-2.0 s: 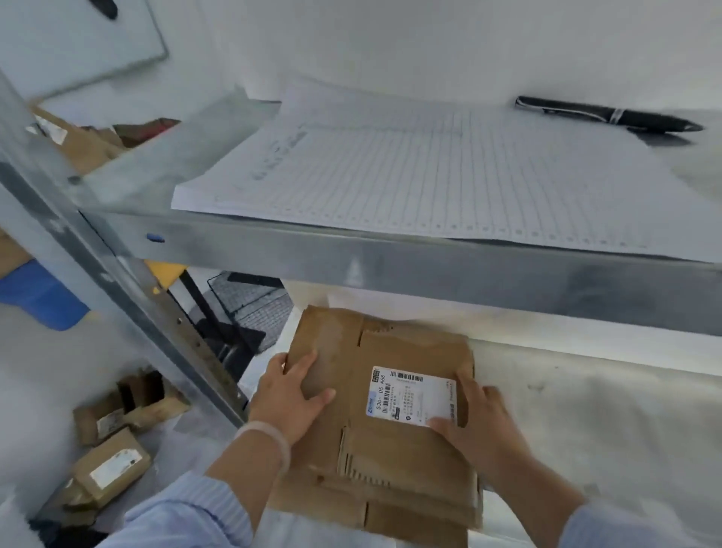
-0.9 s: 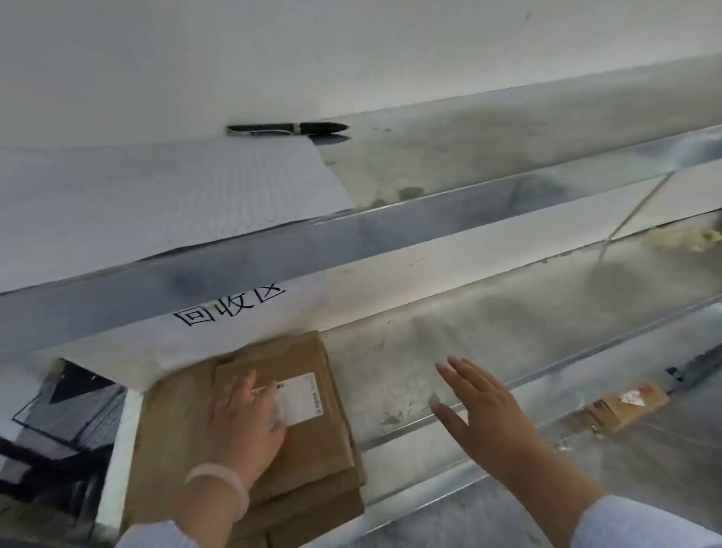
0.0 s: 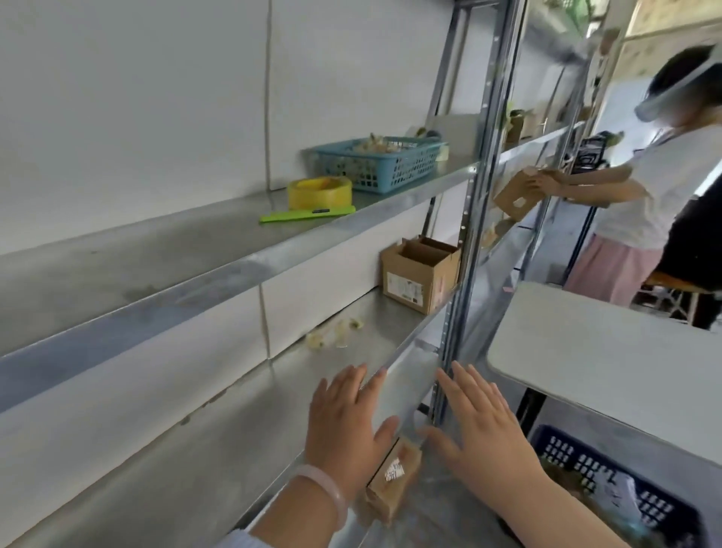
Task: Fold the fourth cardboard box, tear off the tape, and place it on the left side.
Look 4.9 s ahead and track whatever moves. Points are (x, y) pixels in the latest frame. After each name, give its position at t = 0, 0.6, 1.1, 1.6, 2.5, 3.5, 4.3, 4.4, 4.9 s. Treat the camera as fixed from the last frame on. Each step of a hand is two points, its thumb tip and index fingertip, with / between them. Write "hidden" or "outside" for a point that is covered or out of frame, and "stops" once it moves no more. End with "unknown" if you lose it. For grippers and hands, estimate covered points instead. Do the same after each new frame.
small taped cardboard box: (415, 278) (415, 278) (415, 278) (397, 282) (395, 301) stops
left hand: (394, 413)/(382, 366) (426, 292)/(413, 271) (428, 256)/(403, 253) (414, 254)/(386, 261) (359, 273)/(352, 272) (384, 302)/(390, 296) (386, 299)/(394, 299) (386, 293)/(392, 291) (378, 286)/(368, 285)
right hand: (425, 415)/(442, 357) (443, 300)/(457, 273) (440, 266)/(452, 243) (428, 276)/(416, 266) (421, 269)/(413, 254) (412, 274)/(394, 271) (409, 279)/(393, 275) stops

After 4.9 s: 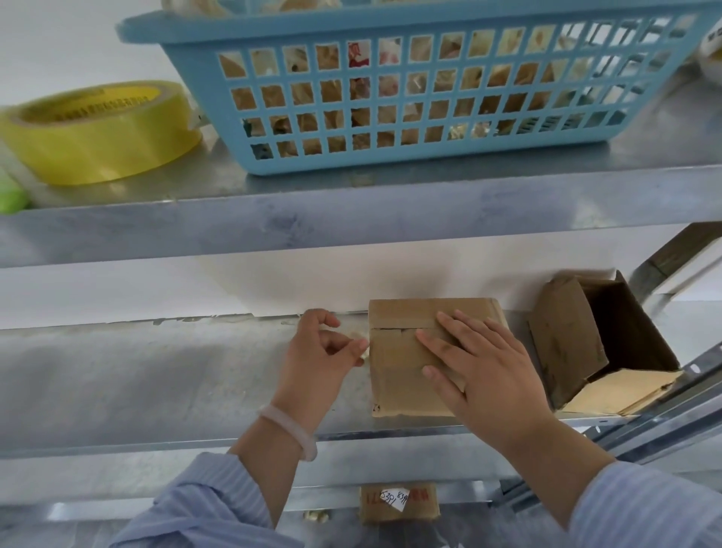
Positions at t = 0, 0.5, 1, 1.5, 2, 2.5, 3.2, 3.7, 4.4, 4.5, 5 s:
small taped cardboard box: (434, 358) (433, 360) (428, 361) (428, 360) (430, 363) (427, 365) (424, 368) (424, 368) (420, 368) (421, 360) (436, 359)
left hand: (365, 337)/(342, 325) (352, 315)/(357, 321) (361, 316)/(373, 315) (357, 310)/(365, 319) (358, 308)/(369, 320) (363, 322)/(354, 337) (364, 321)/(356, 336) (355, 317)/(365, 330) (357, 326)/(367, 326) (361, 314)/(372, 316) (370, 328)/(383, 331)
right hand: (430, 362)/(425, 338) (424, 351)/(423, 339) (428, 346)/(417, 321) (429, 348)/(416, 326) (429, 349)/(417, 327) (429, 353)/(415, 330) (428, 357)/(411, 337) (428, 355)/(412, 334) (414, 361)/(418, 304) (414, 358)/(424, 303) (416, 390)/(416, 331)

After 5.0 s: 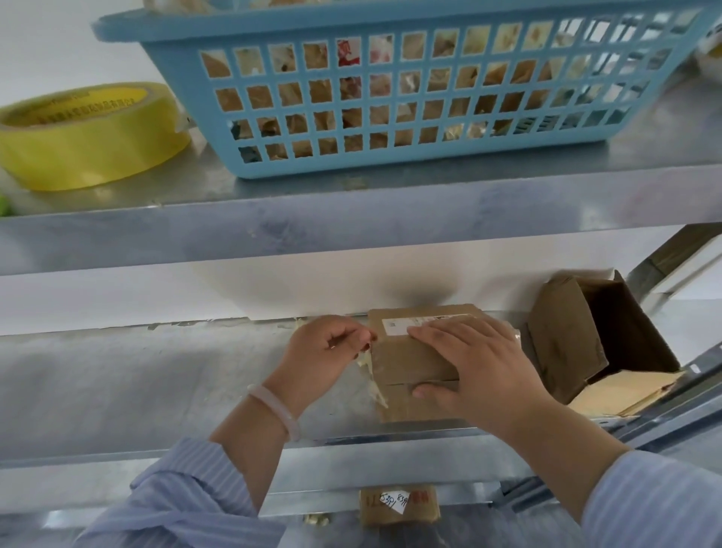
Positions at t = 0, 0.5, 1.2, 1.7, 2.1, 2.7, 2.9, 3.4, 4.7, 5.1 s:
small taped cardboard box: (434, 363) (434, 362) (442, 368) (447, 368) (447, 367) (429, 371) (430, 370) (427, 367) (420, 371) (420, 372)
left hand: (367, 332)/(380, 334) (378, 346)/(386, 343) (378, 353)/(379, 328) (398, 340)/(427, 304) (454, 350)/(438, 318) (480, 372)/(465, 305) (482, 383)/(465, 306) stops
right hand: (414, 394)/(414, 334) (418, 400)/(418, 341) (420, 325)/(415, 301) (458, 330)/(442, 299) (501, 326)/(495, 311) (486, 337)/(470, 330) (481, 338)/(473, 338) (497, 304)/(491, 308) (486, 334)/(483, 332) (490, 334)/(491, 329)

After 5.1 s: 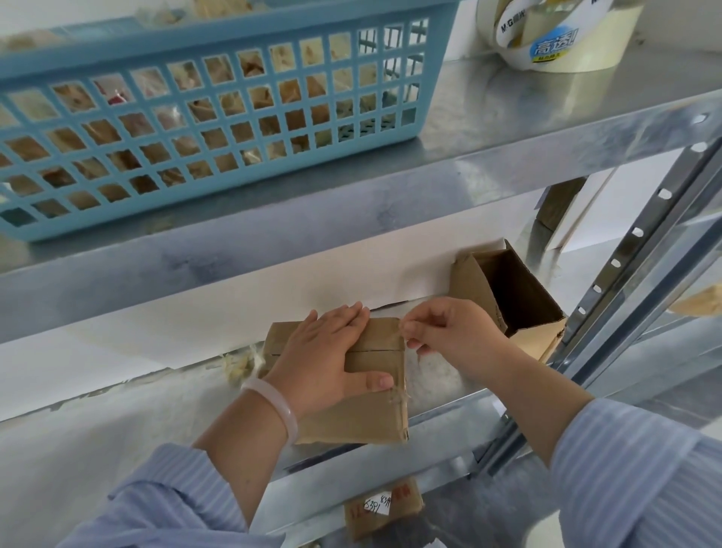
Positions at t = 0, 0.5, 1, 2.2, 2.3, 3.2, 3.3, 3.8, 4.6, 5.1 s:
left hand: (393, 377)/(371, 303) (392, 375)/(368, 302) (384, 355)/(366, 298) (386, 326)/(362, 285) (385, 328)/(363, 286) (388, 330)/(364, 287) (386, 330)/(364, 288) (385, 334)/(366, 289) (391, 346)/(375, 301) (386, 344)/(374, 301)
right hand: (400, 326)/(399, 321) (400, 323)/(396, 325) (401, 329)/(408, 331) (418, 350)/(419, 357) (423, 340)/(425, 352) (405, 334)/(401, 328) (405, 338)/(405, 335) (402, 343)/(403, 343) (403, 335)/(402, 330) (416, 330)/(404, 314)

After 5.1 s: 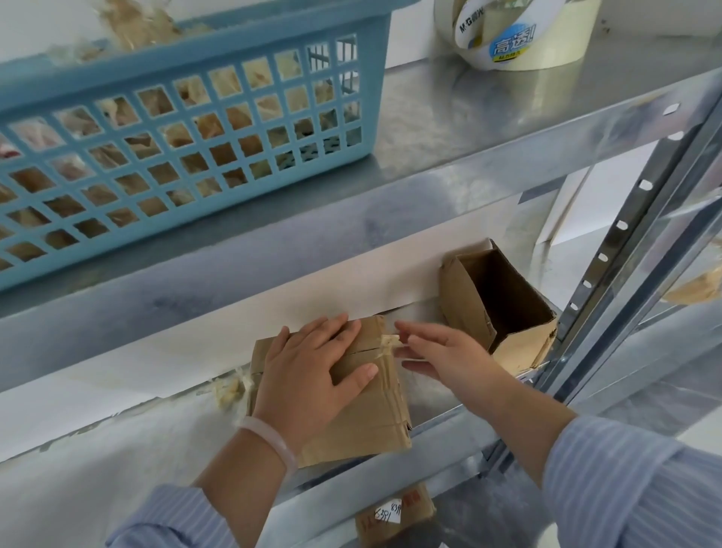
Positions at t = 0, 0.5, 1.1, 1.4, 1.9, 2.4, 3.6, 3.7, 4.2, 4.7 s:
small taped cardboard box: (333, 391) (329, 391) (337, 396) (324, 403) (310, 411) (312, 412) (315, 415) (311, 416) stops
left hand: (370, 363)/(358, 316) (364, 360)/(352, 314) (291, 380)/(284, 342) (270, 397)/(269, 389) (248, 409)/(250, 404) (256, 399)/(256, 408) (248, 401)/(246, 417) (235, 406)/(238, 419) (232, 412)/(226, 418) (241, 412)/(246, 414)
right hand: (403, 343)/(390, 327) (387, 364)/(377, 350) (351, 414)/(329, 326) (320, 442)/(301, 365) (298, 452)/(291, 385) (301, 455)/(290, 386) (303, 460)/(280, 375) (301, 457)/(278, 373) (298, 462)/(277, 375) (296, 462)/(278, 360)

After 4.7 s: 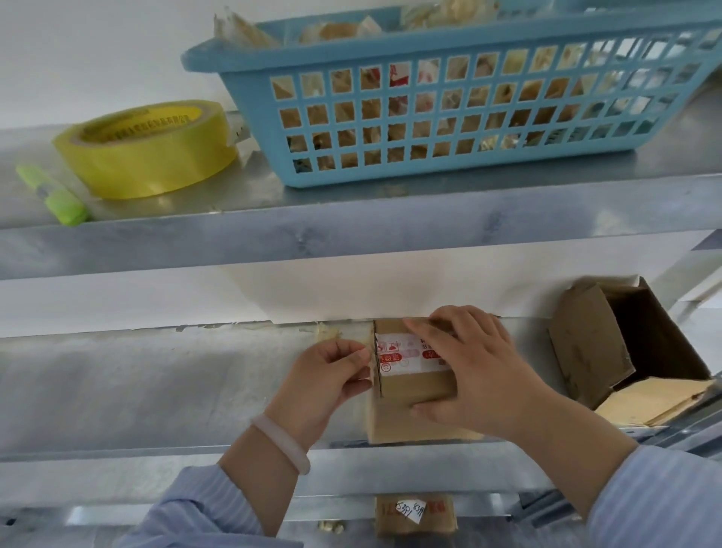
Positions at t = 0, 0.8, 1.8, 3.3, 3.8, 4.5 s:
left hand: (367, 353)/(373, 356) (449, 346)/(447, 346) (446, 310)/(466, 316) (439, 344)/(427, 326) (382, 334)/(386, 337) (389, 328)/(380, 336)
right hand: (412, 412)/(409, 320) (426, 410)/(442, 319) (460, 395)/(459, 356) (462, 382)/(451, 350) (454, 398)/(450, 350) (453, 396)/(447, 349)

